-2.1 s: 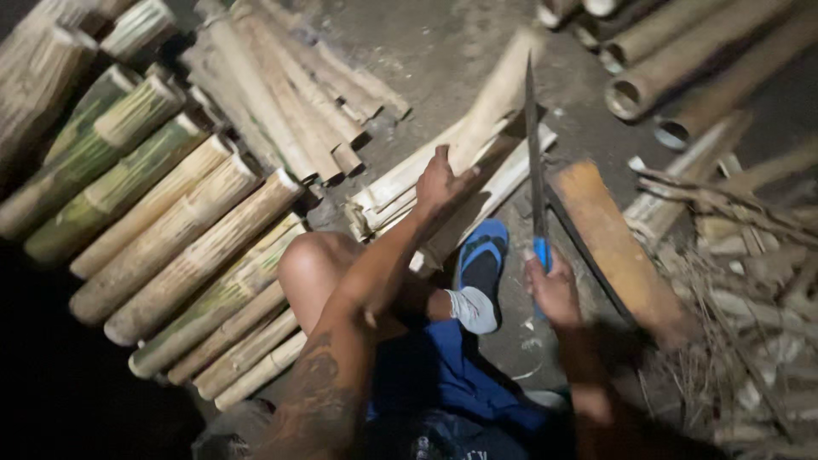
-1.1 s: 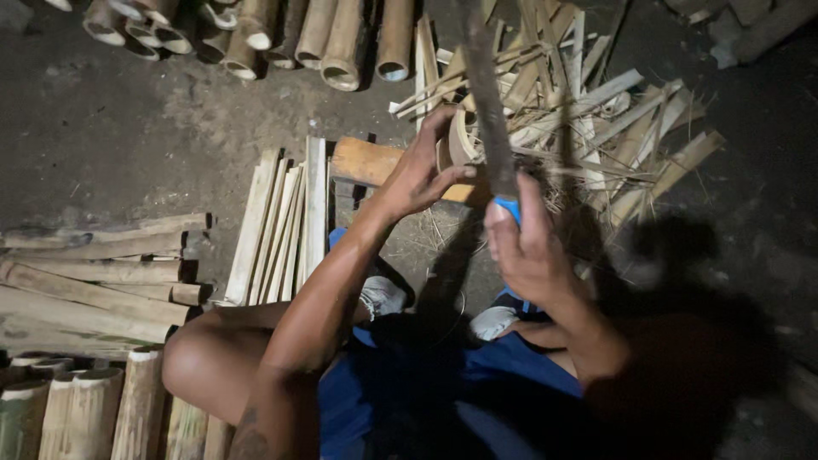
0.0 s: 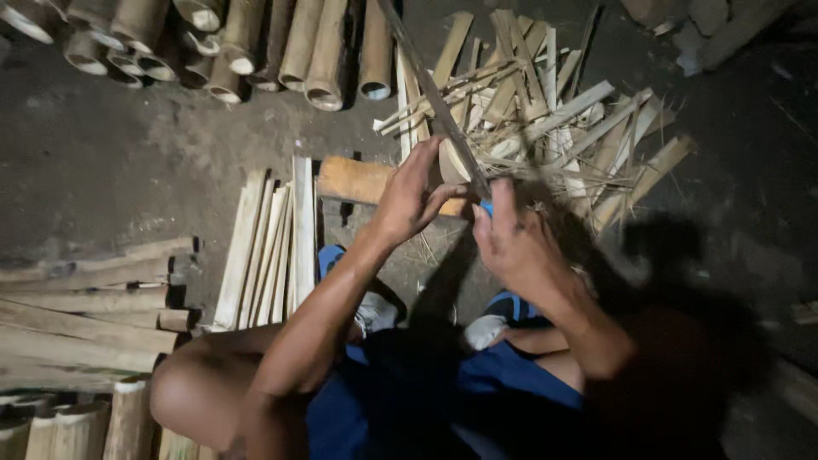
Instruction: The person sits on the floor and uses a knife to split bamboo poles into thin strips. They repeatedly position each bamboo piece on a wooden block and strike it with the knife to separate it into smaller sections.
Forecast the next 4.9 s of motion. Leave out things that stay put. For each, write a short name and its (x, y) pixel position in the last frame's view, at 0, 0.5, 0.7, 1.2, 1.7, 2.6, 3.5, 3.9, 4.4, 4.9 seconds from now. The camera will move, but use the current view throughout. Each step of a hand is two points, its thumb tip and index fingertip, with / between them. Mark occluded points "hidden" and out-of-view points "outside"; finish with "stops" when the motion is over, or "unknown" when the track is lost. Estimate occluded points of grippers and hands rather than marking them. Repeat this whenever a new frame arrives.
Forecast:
machete with blue handle: (445, 118) (469, 102) (478, 110) (426, 163) (438, 197) (468, 174) (453, 184) (454, 125) (441, 191) (427, 158)
tan split bamboo slat: (451, 164) (453, 156) (458, 145) (443, 158) (463, 190) (433, 113) (414, 96) (406, 107) (386, 122) (410, 171)
left hand: (462, 186)/(441, 129) (418, 62)/(403, 0) (382, 3)/(359, 23) (378, 72)/(361, 86) (407, 134)/(392, 158) (431, 71)/(400, 38) (406, 68)/(376, 33) (391, 65)/(370, 32) (343, 51)/(358, 39) (418, 151)/(405, 145)
right hand: (476, 209)/(491, 186) (509, 186)/(521, 165) (517, 178)/(527, 166) (476, 208)/(491, 192) (474, 228)/(474, 201) (466, 203)/(475, 184) (447, 212)/(458, 193) (457, 194)/(471, 178) (466, 259)/(475, 245) (471, 242)/(461, 248)

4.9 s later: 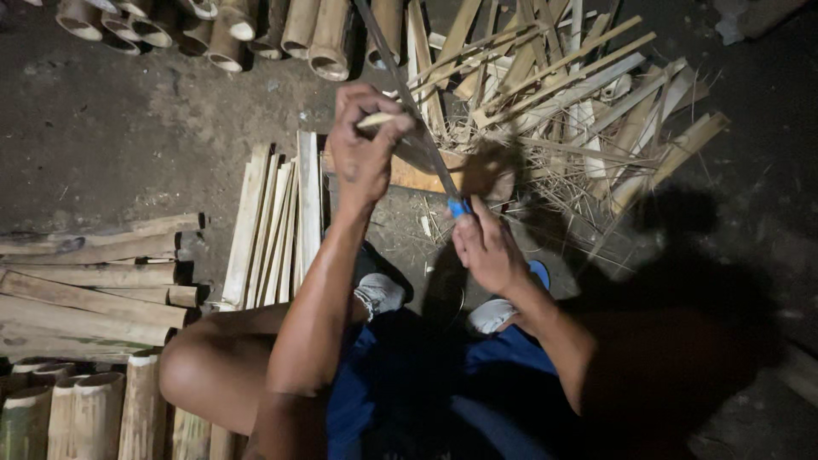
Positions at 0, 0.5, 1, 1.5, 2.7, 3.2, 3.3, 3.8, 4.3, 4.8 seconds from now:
machete with blue handle: (419, 128) (456, 173) (406, 126) (456, 179) (404, 127) (447, 180) (447, 186) (500, 194) (457, 199) (452, 180)
tan split bamboo slat: (400, 141) (402, 135) (388, 137) (384, 143) (391, 126) (385, 126) (375, 126) (373, 90) (388, 112) (376, 136)
left hand: (408, 119)/(395, 112) (386, 108)/(379, 106) (366, 100)/(360, 96) (327, 103)/(326, 85) (387, 88)/(372, 92) (364, 81)/(331, 68) (348, 87)/(284, 76) (350, 89)/(333, 64) (398, 106)/(394, 100) (301, 91)/(334, 94)
right hand: (463, 216)/(453, 223) (463, 223)/(468, 223) (428, 199)/(438, 186) (463, 219)/(468, 228) (428, 200)/(430, 200) (448, 215)/(453, 230) (454, 222)/(457, 240) (492, 217)/(483, 234) (464, 225)/(471, 227) (454, 215)/(460, 216)

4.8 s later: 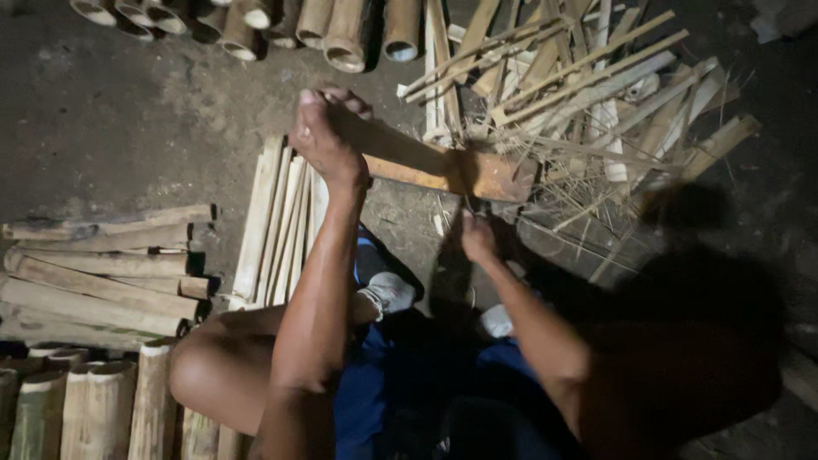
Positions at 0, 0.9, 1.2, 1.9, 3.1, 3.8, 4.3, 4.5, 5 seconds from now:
machete with blue handle: (461, 179) (424, 151) (440, 178) (466, 187) (266, 257) (283, 210) (325, 183) (354, 174) (447, 118)
tan split bamboo slat: (383, 141) (382, 131) (392, 135) (385, 130) (154, 257) (89, 279) stops
pale split bamboo slat: (318, 204) (318, 204) (318, 204) (318, 204) (318, 204) (318, 204) (137, 252) (45, 232) (321, 67)
left hand: (307, 98)/(340, 99) (384, 112)/(319, 62) (386, 107)/(337, 71) (358, 91)/(285, 77) (216, 264)/(198, 279) (295, 232)/(289, 231) (313, 230)/(309, 225) (288, 196)/(272, 197) (398, 114)/(341, 79)
right hand: (463, 215)/(469, 215) (455, 220)/(459, 216) (451, 213)/(456, 211) (469, 210)/(470, 225) (312, 277)/(329, 273) (332, 253)/(345, 254) (366, 238)/(375, 239) (383, 230)/(390, 231) (463, 211)/(466, 196)

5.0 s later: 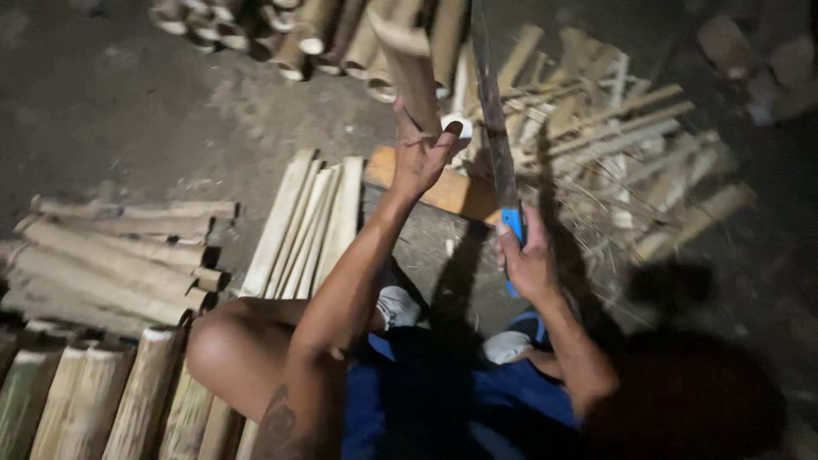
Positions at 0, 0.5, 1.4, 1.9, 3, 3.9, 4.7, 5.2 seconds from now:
machete with blue handle: (497, 141) (538, 141) (541, 132) (529, 104) (513, 166) (501, 200) (492, 192) (494, 198)
pale split bamboo slat: (412, 77) (506, 183) (521, 182) (521, 168) (512, 179) (514, 138) (480, 105) (486, 131)
left hand: (451, 132)/(404, 95) (515, 207)/(520, 149) (521, 203)/(523, 143) (522, 196)/(511, 133) (495, 82)/(463, 82) (522, 104)/(530, 92) (500, 75)/(485, 23) (503, 105)/(492, 64)
right hand: (501, 228)/(504, 215) (539, 240)/(550, 206) (545, 235)/(564, 208) (560, 216)/(577, 182) (540, 221)/(544, 214) (486, 219)/(493, 208) (494, 237)/(497, 236) (487, 229)/(493, 227)

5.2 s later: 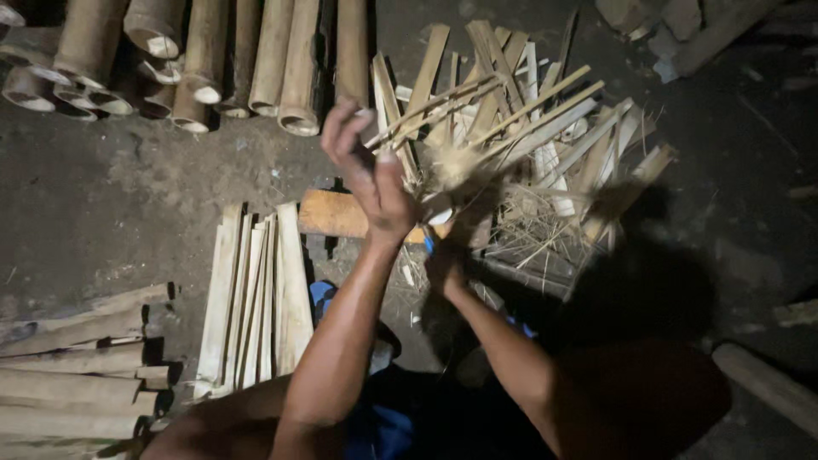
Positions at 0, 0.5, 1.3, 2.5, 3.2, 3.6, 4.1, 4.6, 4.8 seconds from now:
machete with blue handle: (424, 224) (414, 202) (412, 179) (532, 197) (402, 254) (432, 239) (382, 227) (403, 245) (428, 242)
pale split bamboo slat: (390, 172) (378, 191) (375, 171) (393, 197) (376, 228) (359, 223) (353, 220) (344, 216) (341, 215)
left hand: (385, 160)/(365, 122) (348, 160)/(320, 113) (377, 180)/(363, 141) (349, 126)/(363, 106) (362, 216)/(347, 210) (331, 203)/(323, 201) (314, 193)/(308, 190) (284, 178)/(285, 177) (277, 182)/(278, 164)
right hand: (424, 255)/(430, 251) (430, 267)/(436, 265) (438, 244)/(447, 241) (526, 251)/(531, 250) (422, 288)/(418, 281) (444, 270)/(451, 267) (401, 271)/(402, 262) (426, 273)/(429, 271) (437, 273)/(440, 280)

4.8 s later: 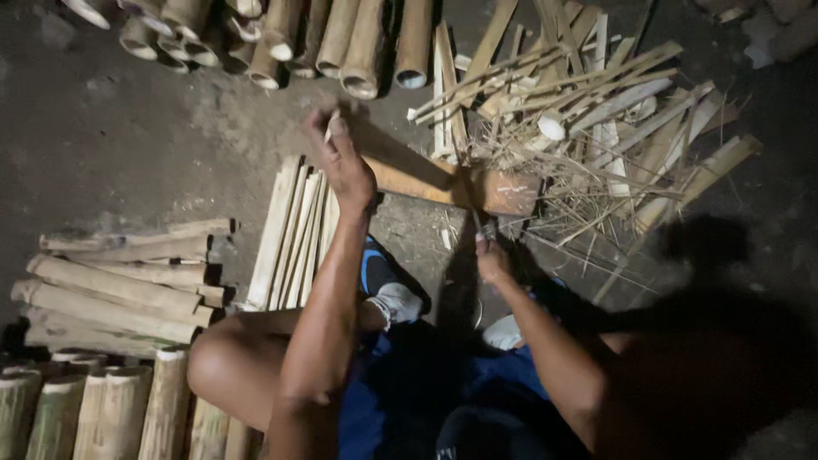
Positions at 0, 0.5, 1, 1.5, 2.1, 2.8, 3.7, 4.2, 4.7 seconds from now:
machete with blue handle: (473, 204) (426, 132) (428, 125) (464, 192) (478, 201) (484, 190) (430, 170) (456, 185) (474, 186)
pale split bamboo slat: (390, 153) (409, 134) (409, 127) (400, 141) (403, 109) (413, 108) (387, 145) (396, 148) (405, 134)
left hand: (332, 112)/(334, 95) (411, 117)/(395, 106) (400, 90)/(390, 87) (370, 88)/(364, 86) (423, 139)/(414, 126) (428, 114)/(420, 112) (346, 103)/(355, 108) (379, 113)/(351, 76) (377, 86)/(356, 70)
right hand: (478, 237)/(480, 244) (461, 229)/(463, 228) (456, 204)/(453, 215) (463, 217)/(469, 228) (487, 239)/(486, 260) (483, 232)/(488, 238) (462, 229)/(469, 219) (480, 232)/(481, 238) (474, 210)/(489, 206)

